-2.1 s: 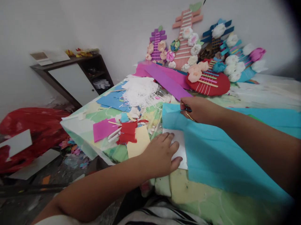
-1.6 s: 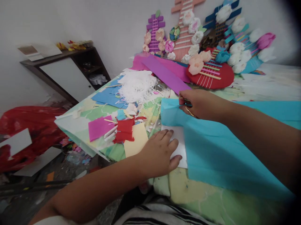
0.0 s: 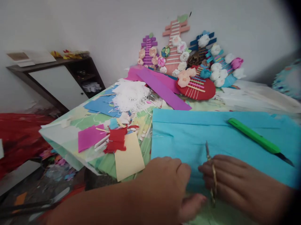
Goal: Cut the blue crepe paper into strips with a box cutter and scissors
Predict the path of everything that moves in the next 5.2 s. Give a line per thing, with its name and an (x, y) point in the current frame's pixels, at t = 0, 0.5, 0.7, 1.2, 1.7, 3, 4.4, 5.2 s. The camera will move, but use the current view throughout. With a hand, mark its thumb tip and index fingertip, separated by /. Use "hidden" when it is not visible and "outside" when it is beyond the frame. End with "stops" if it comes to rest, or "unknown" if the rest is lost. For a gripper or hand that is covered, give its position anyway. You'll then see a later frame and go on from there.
gold-handled scissors: (212, 175) (206, 191) (207, 182) (227, 139) (213, 149) (193, 140) (190, 138) (186, 137)
left hand: (198, 198)/(183, 180) (214, 175)/(213, 180) (217, 171)/(216, 170) (235, 153)/(219, 144) (170, 184)/(169, 167) (164, 106)/(163, 107) (160, 106)/(160, 106) (160, 106)/(160, 107)
right hand: (217, 188)/(200, 187) outside (233, 211)/(222, 195) (207, 137)/(207, 130) (211, 159)/(214, 145) (192, 141)/(195, 137) (190, 146)/(197, 137) (188, 142)/(192, 137)

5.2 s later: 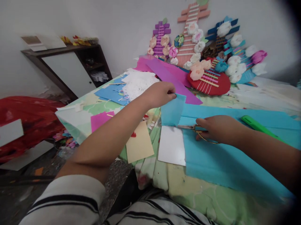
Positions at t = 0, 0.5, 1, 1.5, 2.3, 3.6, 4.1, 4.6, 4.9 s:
gold-handled scissors: (197, 129) (193, 130) (195, 130) (187, 130) (184, 132) (230, 135) (230, 135) (230, 135) (223, 131)
small blue crepe paper piece: (172, 111) (173, 112) (174, 112) (176, 113) (172, 109) (282, 91) outside outside outside
left hand: (173, 96)/(172, 97) (173, 96)/(172, 97) (173, 95)/(171, 97) (174, 93)/(173, 96) (167, 89)/(166, 91) (240, 92)/(243, 67) (172, 128)/(169, 123) (171, 123)/(170, 117) (176, 134)/(176, 124)
right hand: (197, 135)/(201, 131) (191, 137)/(198, 130) (192, 137)/(199, 130) (181, 136)/(189, 126) (182, 138)/(191, 132) (246, 93)/(242, 91) unknown

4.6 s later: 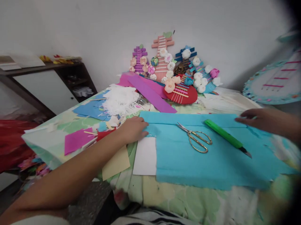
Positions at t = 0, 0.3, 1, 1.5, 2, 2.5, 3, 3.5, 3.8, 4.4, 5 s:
gold-handled scissors: (195, 137) (190, 135) (191, 139) (196, 139) (172, 123) (164, 124) (179, 124) (193, 133) stops
pale yellow card: (117, 162) (117, 162) (117, 162) (117, 162) (117, 162) (117, 162) (117, 162) (117, 162) (117, 162) (108, 163) (131, 169)
small blue crepe paper piece: (241, 120) (254, 126) stops
red paper scrap: (104, 134) (104, 134) (104, 134) (104, 134) (104, 134) (104, 134) (104, 134) (104, 134) (104, 146) (104, 140) (106, 135)
left hand: (147, 133)/(147, 127) (151, 143)/(152, 133) (164, 183)/(163, 167) (147, 137)/(147, 132) (147, 136)/(144, 139) (145, 134)/(145, 136) (143, 135)/(141, 137) (129, 168)/(123, 145) (120, 185)/(122, 161) (106, 147)/(105, 144) (100, 134)/(102, 134)

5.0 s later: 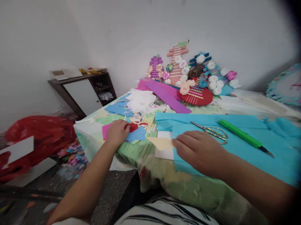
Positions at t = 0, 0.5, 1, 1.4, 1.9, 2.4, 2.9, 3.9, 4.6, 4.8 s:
pale yellow card: (161, 144) (186, 145) (183, 152) (180, 146) (183, 152) (184, 156) (183, 156) (181, 164) (180, 140) (181, 137)
left hand: (128, 126)/(129, 127) (174, 170)/(172, 162) (170, 124)/(170, 116) (167, 124)/(167, 118) (169, 132)/(168, 129) (165, 130)/(164, 132) (169, 133)/(170, 131) (168, 133)/(168, 131) (167, 131)/(167, 126) (167, 132)/(167, 127)
right hand: (177, 148)/(172, 144) (194, 160)/(186, 159) (178, 154)/(178, 137) (175, 149)/(175, 133) (176, 160)/(176, 139) (176, 161)/(177, 145) (177, 146)/(179, 139) (180, 153)/(181, 148) (176, 129)/(177, 129) (175, 127)/(176, 127)

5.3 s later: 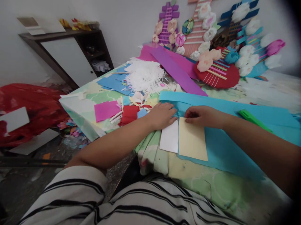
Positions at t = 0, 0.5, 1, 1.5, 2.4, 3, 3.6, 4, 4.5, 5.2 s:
left hand: (176, 118)/(176, 112) (176, 118)/(175, 113) (176, 118)/(175, 113) (176, 118)/(175, 113) (176, 118)/(176, 112) (176, 118)/(175, 112) (176, 119)/(176, 113) (181, 129)/(176, 127) (183, 134)/(179, 132) (191, 144)/(189, 134)
right hand: (185, 120)/(186, 120) (187, 119)/(188, 119) (184, 119)/(185, 119) (183, 119)/(185, 119) (183, 120)/(185, 120) (182, 120)/(184, 119) (182, 121)/(183, 120) (184, 120)/(183, 121) (189, 118)/(189, 117) (204, 142)/(201, 132)

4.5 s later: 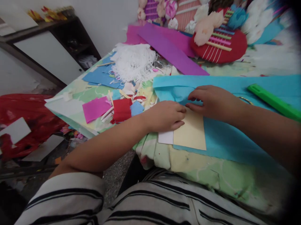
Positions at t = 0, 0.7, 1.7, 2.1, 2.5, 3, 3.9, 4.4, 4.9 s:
green box cutter: (274, 101) (274, 101) (300, 62) outside (228, 73) (236, 76) (226, 82) (223, 84) (233, 77)
pale yellow card: (190, 130) (198, 129) stops
left hand: (184, 123)/(180, 122) (193, 133)/(191, 122) (196, 134)/(197, 121) (197, 135)/(196, 123) (197, 134)/(196, 124) (198, 135)/(196, 125) (198, 135)/(195, 126) (198, 135)/(196, 126) (198, 135)/(196, 123)
right hand: (189, 104)/(189, 103) (208, 129)/(204, 118) unknown

